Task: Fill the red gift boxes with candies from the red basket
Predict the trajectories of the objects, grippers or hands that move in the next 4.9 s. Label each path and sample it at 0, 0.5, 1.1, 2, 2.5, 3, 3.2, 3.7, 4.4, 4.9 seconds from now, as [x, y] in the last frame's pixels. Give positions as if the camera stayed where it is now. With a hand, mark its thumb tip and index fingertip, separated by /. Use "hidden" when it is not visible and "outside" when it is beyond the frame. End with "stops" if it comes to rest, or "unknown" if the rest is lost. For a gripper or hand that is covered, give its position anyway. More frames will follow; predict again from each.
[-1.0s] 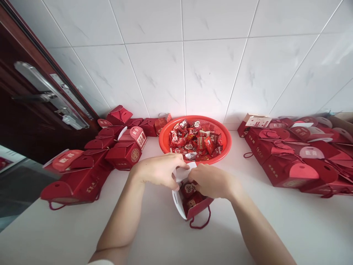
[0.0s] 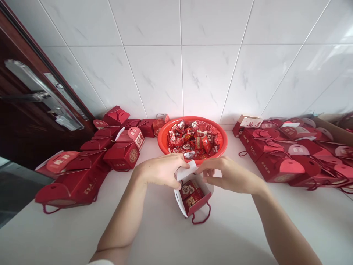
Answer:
red gift box with cord handles: [194, 194] [195, 198] [199, 200] [198, 197] [198, 194] [198, 194] [198, 194] [198, 196] stops
left hand: [178, 187]/[183, 177] [181, 188]/[179, 180] [191, 189]/[190, 200] [189, 191]/[192, 196] [187, 192]/[193, 196] [189, 191]/[198, 197] [190, 193]/[197, 198] [189, 192]/[194, 207] [188, 198]/[193, 207] [188, 197]/[190, 207]
right hand: [205, 178]/[198, 179] [209, 196]/[218, 207] [213, 197]/[214, 203] [213, 196]/[213, 203] stops

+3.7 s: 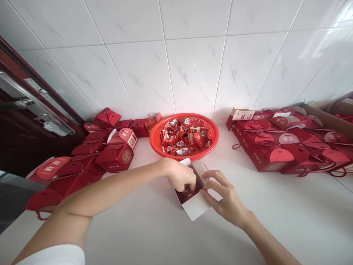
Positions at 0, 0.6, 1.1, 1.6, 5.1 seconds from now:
left hand: [182, 188]/[187, 203] [182, 194]/[187, 203] [182, 193]/[183, 203] [180, 196]/[182, 203] [163, 165]/[164, 169]

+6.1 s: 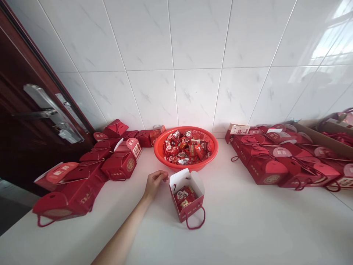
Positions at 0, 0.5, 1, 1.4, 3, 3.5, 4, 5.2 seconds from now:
red gift box with cord handles: [186, 197] [186, 197] [187, 199] [191, 200] [192, 209] [196, 206] [197, 204] [196, 200]
left hand: [167, 174]/[168, 178] [160, 171]/[163, 172] [172, 188]/[180, 182] [181, 193]/[188, 181] [185, 195]/[184, 193] [184, 199]/[183, 196] [179, 182]/[182, 185] [192, 191]/[186, 200]

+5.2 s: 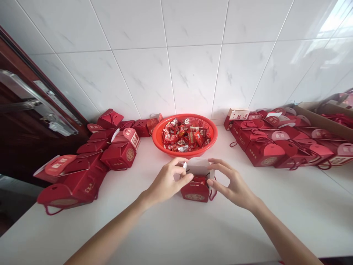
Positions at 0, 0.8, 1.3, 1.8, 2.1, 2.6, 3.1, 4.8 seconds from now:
red gift box with cord handles: [197, 184] [198, 182] [198, 182] [200, 182] [205, 185] [213, 172] [211, 179] outside
left hand: [193, 176]/[188, 185] [196, 188]/[196, 179] [194, 178]/[196, 170] [198, 179]/[198, 169] [200, 167]/[201, 158] [199, 152]/[205, 146] [210, 175]/[203, 153] [198, 186]/[200, 189]
right hand: [208, 180]/[206, 170] [207, 176]/[206, 173] [211, 173]/[208, 167] [218, 170]/[215, 166] [209, 162]/[208, 160] [206, 154]/[205, 147] [209, 155]/[209, 145] outside/[350, 145]

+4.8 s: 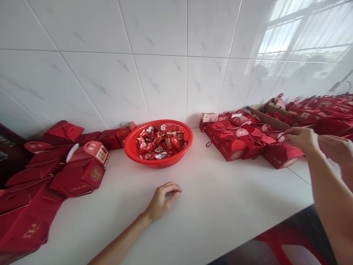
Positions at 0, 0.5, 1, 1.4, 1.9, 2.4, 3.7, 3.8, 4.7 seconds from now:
red gift box with cord handles: [283, 155] [264, 158] stops
red gift box with cord handles: [79, 178] [79, 178] [79, 178] [85, 183] [155, 194] [160, 191] [158, 194] [158, 195] [159, 191]
left hand: [178, 192]/[180, 195] [156, 181]/[161, 182] [68, 173]/[64, 166] [91, 183]/[85, 171] [148, 209]/[142, 204] [149, 187]/[150, 192] [133, 207]/[155, 176] [137, 210]/[154, 174] [144, 202]/[149, 169]

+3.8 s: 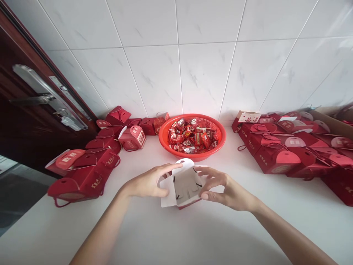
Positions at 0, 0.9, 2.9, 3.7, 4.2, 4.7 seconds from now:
left hand: [166, 193]/[183, 165] [173, 189]/[180, 159] [195, 129]/[187, 132] [189, 138]/[186, 140] [190, 147]/[190, 145] [191, 148]/[192, 145]
right hand: [199, 198]/[199, 200] [202, 190]/[200, 178] [203, 134]/[201, 136] stops

